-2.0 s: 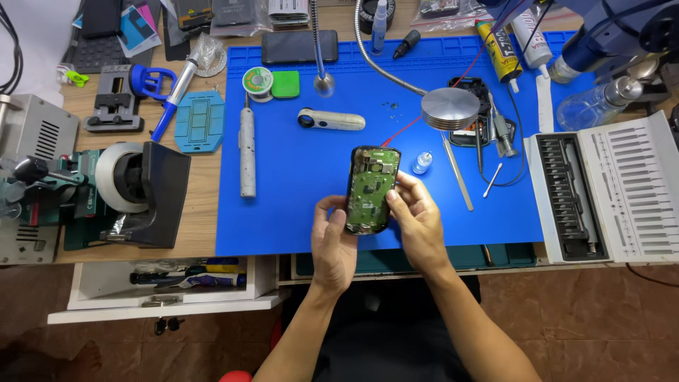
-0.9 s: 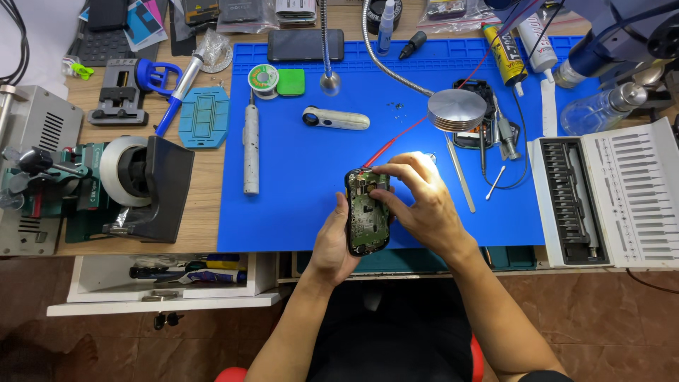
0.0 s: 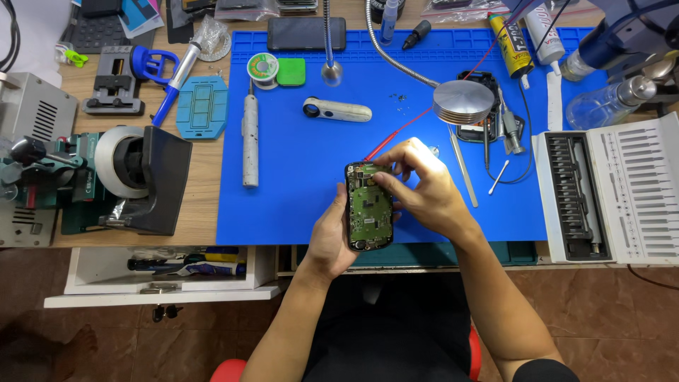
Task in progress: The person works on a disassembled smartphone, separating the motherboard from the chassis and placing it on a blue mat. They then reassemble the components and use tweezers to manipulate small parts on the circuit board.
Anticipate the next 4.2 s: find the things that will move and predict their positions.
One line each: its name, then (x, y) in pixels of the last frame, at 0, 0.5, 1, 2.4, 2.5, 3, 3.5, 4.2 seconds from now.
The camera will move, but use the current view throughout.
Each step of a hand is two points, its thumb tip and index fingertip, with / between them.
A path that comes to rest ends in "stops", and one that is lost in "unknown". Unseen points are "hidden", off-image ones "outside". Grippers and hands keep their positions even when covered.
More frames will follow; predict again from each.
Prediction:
green phone motherboard: (370, 207) (371, 206) (379, 211) (404, 180) (404, 180) (394, 179) (376, 193) (414, 201)
black phone chassis: (369, 207) (371, 206) (361, 201) (327, 191) (332, 192) (321, 191) (305, 184) (340, 192)
left hand: (341, 180)/(381, 175) (342, 180)/(383, 174) (332, 183)/(372, 171) (349, 191)/(332, 169) (353, 195)/(335, 170) (352, 195)/(326, 171) (264, 185)/(297, 156) (342, 216)/(322, 175)
right hand: (376, 175)/(378, 161) (380, 171)/(376, 163) (402, 178)/(399, 177) (429, 169)/(429, 146) (428, 165)/(425, 143) (409, 154)/(412, 131) (363, 213)/(370, 169) (415, 169)/(426, 158)

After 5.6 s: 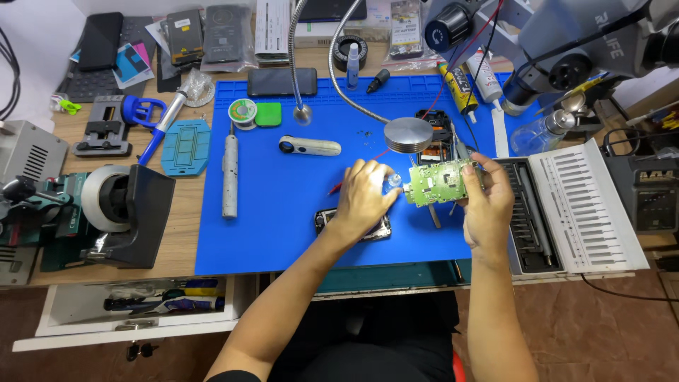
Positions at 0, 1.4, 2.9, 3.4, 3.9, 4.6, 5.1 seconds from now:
green phone motherboard: (440, 183) (363, 216) (377, 209) (368, 213) (365, 215) stops
small clear dropper bottle: (393, 181) (269, 133) stops
left hand: (398, 192)/(391, 175) (336, 247)/(333, 240) (329, 241)/(347, 233) (331, 241)/(346, 234) (330, 242)/(346, 236) (333, 241)/(346, 235) (336, 240)/(346, 234)
right hand: (470, 168)/(477, 157) (385, 205)/(381, 188) (398, 203)/(390, 189) (386, 203)/(377, 192) (381, 205)/(374, 195) (379, 211)/(376, 196) (371, 221)/(370, 197)

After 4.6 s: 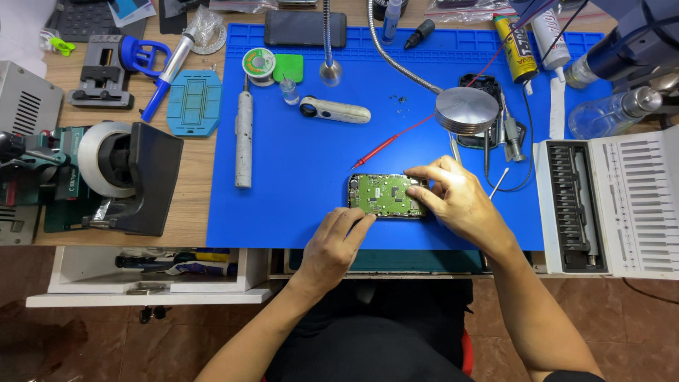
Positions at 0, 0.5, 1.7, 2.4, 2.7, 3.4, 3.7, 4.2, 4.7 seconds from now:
left hand: (357, 220)/(372, 216) (359, 220)/(372, 216) (354, 216)/(354, 195) (354, 216)/(351, 198) (353, 215)/(350, 196) (353, 216)/(347, 193) (353, 219)/(352, 199) stops
right hand: (411, 191)/(408, 174) (400, 202)/(401, 175) (405, 216)/(402, 179) stops

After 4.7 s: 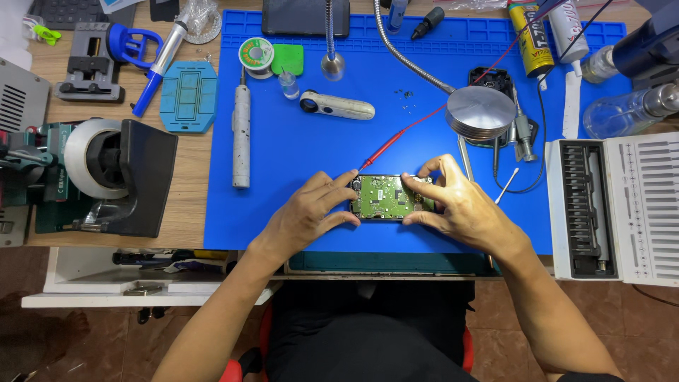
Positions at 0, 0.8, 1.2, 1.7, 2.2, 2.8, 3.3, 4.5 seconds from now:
right hand: (405, 221)/(401, 181) (408, 216)/(405, 178) (407, 218)/(405, 180) (408, 219)/(409, 181) (445, 200)/(442, 193) (432, 199)/(437, 200) (431, 201)/(433, 210) (431, 204)/(437, 197)

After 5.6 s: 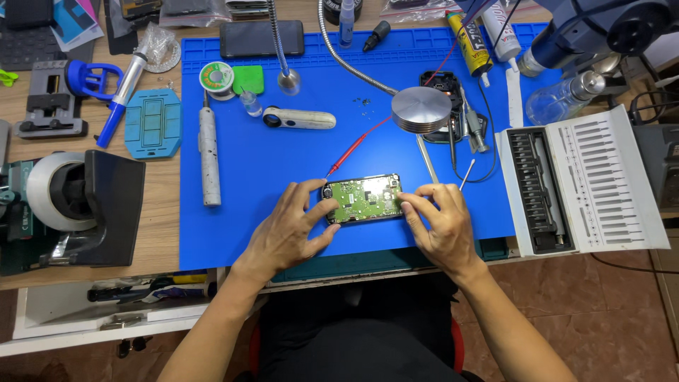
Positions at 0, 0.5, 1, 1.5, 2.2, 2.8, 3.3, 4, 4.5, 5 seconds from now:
green phone motherboard: (364, 199) (370, 204) (379, 200) (374, 199) (375, 202) (362, 200) (358, 192) (354, 185) (344, 181) (332, 175)
black phone chassis: (363, 199) (369, 204) (378, 200) (373, 199) (374, 202) (361, 200) (357, 192) (353, 185) (344, 181) (332, 174)
left hand: (334, 227)/(341, 203) (348, 237)/(331, 203) (370, 206)/(339, 159) (375, 191)/(370, 159) (375, 198)/(375, 168) (359, 179)/(351, 154) (355, 173)/(345, 149) (362, 180)/(337, 139) (352, 173)/(331, 140) (339, 168)/(321, 141)
right hand: (405, 203)/(400, 195) (406, 203)/(410, 196) (391, 178)/(394, 145) (383, 180)/(383, 155) (389, 176)/(389, 164) (387, 179)/(379, 151) (378, 186)/(377, 157) (389, 190)/(380, 178) (386, 193)/(381, 184) (371, 208)/(379, 194)

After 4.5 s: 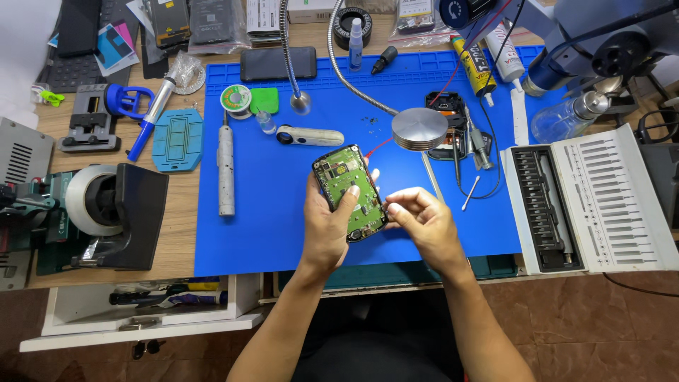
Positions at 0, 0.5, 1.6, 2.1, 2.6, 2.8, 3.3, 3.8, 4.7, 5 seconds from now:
green phone motherboard: (350, 194) (339, 187) (358, 183) (362, 185) (366, 187) (367, 187) (350, 181) (351, 182) (348, 181) (355, 185)
black phone chassis: (350, 194) (339, 187) (356, 182) (360, 184) (364, 186) (364, 186) (349, 180) (350, 181) (347, 181) (354, 185)
left hand: (357, 187)/(339, 155) (345, 182)/(328, 156) (375, 216)/(342, 169) (373, 219)/(346, 174) (372, 222)/(349, 177) (372, 221)/(350, 175) (372, 216)/(332, 166) (375, 220)/(330, 168) (376, 223)/(324, 167) (383, 224)/(338, 172)
right hand: (391, 207)/(387, 198) (376, 220)/(385, 207) (382, 207)/(380, 203) (381, 208)/(380, 207) (381, 206)/(378, 207) (382, 206)/(379, 207) (384, 211)/(381, 203) (383, 207)/(384, 206) (383, 211)/(384, 209) (381, 215)/(381, 212)

